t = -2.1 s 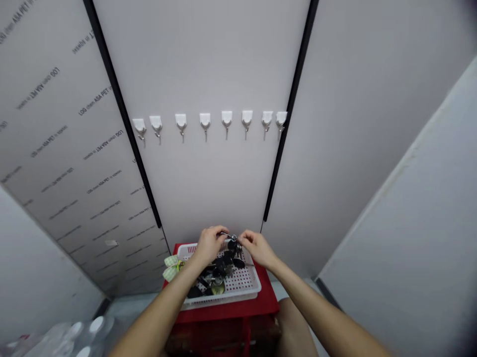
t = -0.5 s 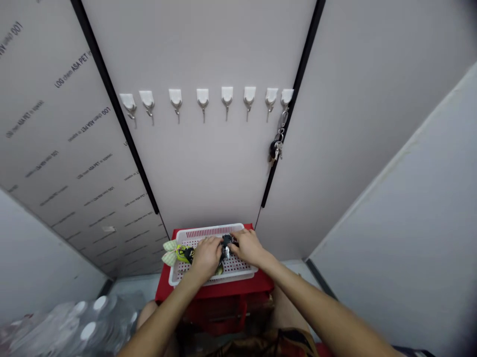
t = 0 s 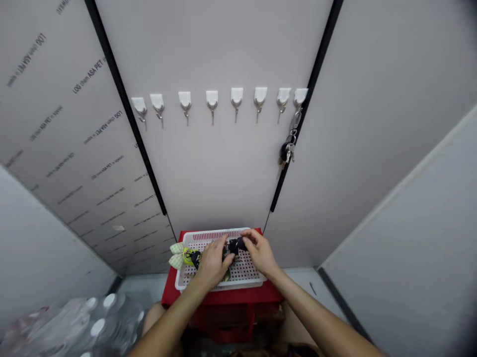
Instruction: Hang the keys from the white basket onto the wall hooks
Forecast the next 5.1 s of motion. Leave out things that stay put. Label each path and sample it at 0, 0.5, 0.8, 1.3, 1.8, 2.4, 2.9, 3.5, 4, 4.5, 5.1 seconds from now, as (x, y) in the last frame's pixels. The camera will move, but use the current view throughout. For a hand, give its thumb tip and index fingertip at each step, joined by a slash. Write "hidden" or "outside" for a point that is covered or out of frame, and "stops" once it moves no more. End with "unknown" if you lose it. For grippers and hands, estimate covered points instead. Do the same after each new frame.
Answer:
wide black-headed keys: (236, 245) (236, 238) (231, 242) (257, 162) (273, 129) (278, 129) stops
slim black-headed keys: hidden hidden hidden hidden hidden (224, 253) (229, 231) (250, 130) (257, 126) stops
lanyard keychain with lime tag: (183, 257) (183, 257) (183, 257) (183, 257) (183, 257) (183, 257) (183, 257) (183, 257) (183, 257) (189, 259) (209, 243)
left hand: (231, 254)/(229, 236) (232, 245)/(234, 239) (232, 232)/(232, 236) (259, 172)/(262, 153) (268, 145)/(270, 129) (214, 251)/(220, 246) (229, 237)/(230, 224) (246, 140)/(255, 135) (228, 170)/(231, 162) (179, 259)/(185, 245) (207, 251)/(210, 240)
right hand: (244, 239)/(240, 237) (243, 232)/(239, 230) (238, 237)/(233, 234) (271, 149)/(269, 154) (288, 116)/(287, 114) (231, 244)/(231, 245) (230, 223)/(229, 228) (261, 114)/(256, 113) (267, 118)/(262, 111) (208, 261)/(203, 252) (217, 245)/(213, 239)

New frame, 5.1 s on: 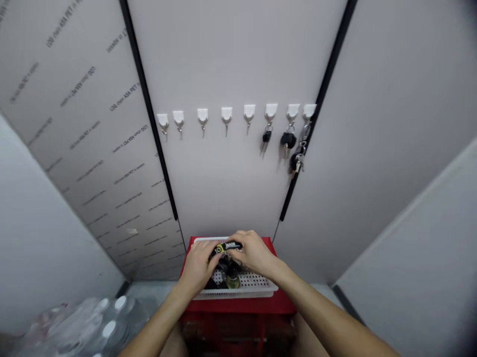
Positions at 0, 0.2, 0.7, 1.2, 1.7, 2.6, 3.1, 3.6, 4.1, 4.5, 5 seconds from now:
lanyard keychain with lime tag: (222, 248) (229, 244) (280, 252) (282, 221) (263, 171) (247, 182) stops
black keys with metal clip: hidden hidden hidden hidden hidden (225, 260) (223, 258) (221, 245) (224, 163) (226, 148) (227, 157)
left hand: (220, 255)/(223, 245) (227, 251)/(227, 240) (251, 228)/(247, 216) (271, 201)/(265, 198) (260, 150)/(262, 154) (218, 264)/(225, 254) (220, 254)/(223, 254) (218, 237)/(218, 231) (226, 156)/(230, 161) (226, 135)/(228, 140) (222, 229)/(225, 225)
right hand: (231, 250)/(226, 244) (235, 242)/(232, 236) (268, 200)/(273, 185) (278, 185)/(268, 190) (260, 118)/(256, 130) (233, 266)/(229, 255) (242, 262)/(234, 259) (226, 233)/(225, 233) (228, 145)/(226, 143) (230, 126)/(224, 123) (242, 235)/(236, 233)

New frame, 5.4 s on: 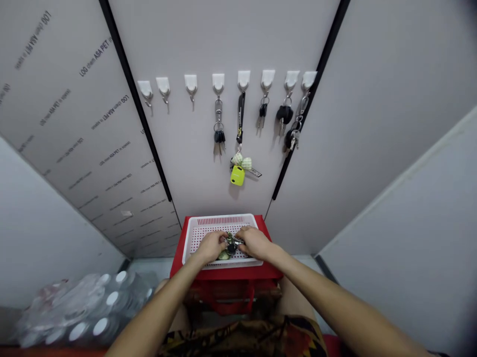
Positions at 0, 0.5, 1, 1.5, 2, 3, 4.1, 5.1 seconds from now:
brass and silver key bunch: (227, 248) (227, 246) (223, 244) (218, 187) (197, 121) (195, 130) stops
black and silver keys: (246, 247) (246, 247) (246, 247) (246, 247) (246, 247) (242, 246) (229, 220) (166, 116)
left hand: (226, 244)/(229, 239) (214, 238)/(217, 238) (212, 228)/(213, 228) (218, 184)/(221, 178) unknown
right hand: (241, 246)/(237, 241) (236, 244)/(229, 238) (222, 234)/(222, 239) (216, 173)/(215, 177) (195, 97)/(191, 94) (249, 247)/(242, 246) (234, 214)/(234, 220) (166, 97)/(162, 99)

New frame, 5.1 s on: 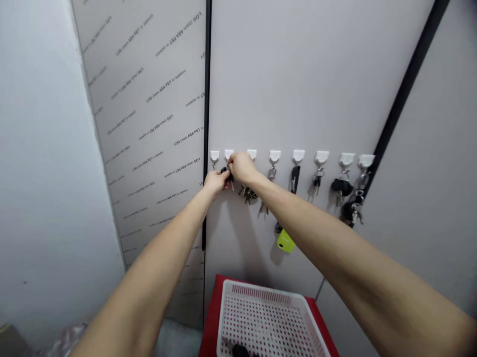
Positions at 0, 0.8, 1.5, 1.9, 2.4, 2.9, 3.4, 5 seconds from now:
brass and silver key bunch: (248, 193) (248, 193) (248, 193) (248, 193) (248, 193) (248, 193) (248, 193) (270, 324)
black and silver keys: (227, 177) (226, 176) (226, 176) (226, 176) (226, 176) (226, 176) (226, 176) (253, 308)
small black key bunch: (239, 350) (240, 351) (237, 252) (214, 179) (214, 179) (214, 179) (214, 179) (245, 308)
left hand: (231, 171)/(230, 177) (241, 315)/(249, 310) (244, 251)/(244, 244) (217, 173)/(217, 179) (214, 202)/(213, 205) (271, 244)/(253, 212) (337, 235)/(294, 182) (249, 321)/(253, 310)
right hand: (231, 164)/(227, 164) outside (239, 238)/(238, 236) (218, 167)/(213, 165) (224, 192)/(218, 185) (290, 261)/(286, 227) (343, 229)/(359, 184) (276, 305)/(266, 306)

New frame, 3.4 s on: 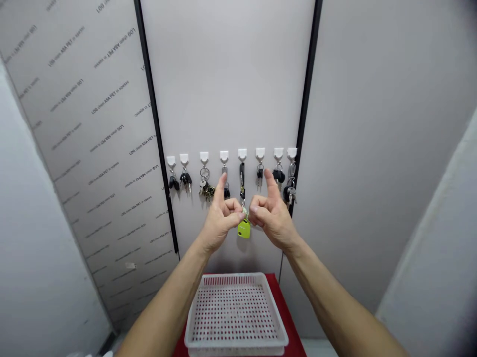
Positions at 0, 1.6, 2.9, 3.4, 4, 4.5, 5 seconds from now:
wide black-headed keys: (279, 177) (279, 177) (279, 177) (279, 177) (292, 156) (293, 146) (260, 163)
slim black-headed keys: (260, 174) (260, 174) (260, 174) (260, 174) (261, 167) (255, 204) (248, 183)
lanyard keychain with lime tag: (244, 215) (244, 215) (252, 307) (258, 309) stops
black keys with metal clip: (227, 190) (227, 190) (218, 294) hidden hidden hidden hidden
brass and silver key bunch: (206, 187) (231, 301) (231, 296) stops
black and silver keys: (186, 179) (218, 292) hidden hidden hidden hidden hidden
small black key bunch: (174, 182) (210, 294) hidden hidden hidden hidden hidden
left hand: (246, 214)/(223, 178) (211, 303)/(216, 293) (222, 283)/(226, 288) (258, 186)/(251, 182) (264, 166)/(263, 171) (258, 206)/(257, 210) (252, 183)/(254, 184)
right hand: (252, 209)/(266, 173) (231, 283)/(224, 286) (249, 268)/(252, 279) (280, 200)/(278, 196) (297, 155)/(295, 147) (304, 146)/(303, 143) (271, 163)/(263, 158)

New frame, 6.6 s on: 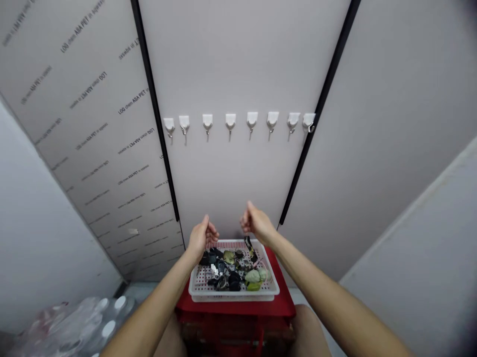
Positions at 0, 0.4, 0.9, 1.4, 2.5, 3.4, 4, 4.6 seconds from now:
left hand: (209, 217)/(215, 232) (224, 182)/(235, 211) (232, 216)/(234, 237) (230, 265)/(232, 257) (228, 235)/(229, 226) (229, 263)/(234, 257) (225, 246)/(227, 250) (239, 219)/(239, 221)
right hand: (246, 205)/(246, 226) (267, 184)/(263, 212) (237, 223)/(247, 243) (246, 260)/(239, 254) (230, 240)/(227, 245) (243, 249)/(238, 247) (239, 252)/(232, 244) (245, 228)/(241, 228)

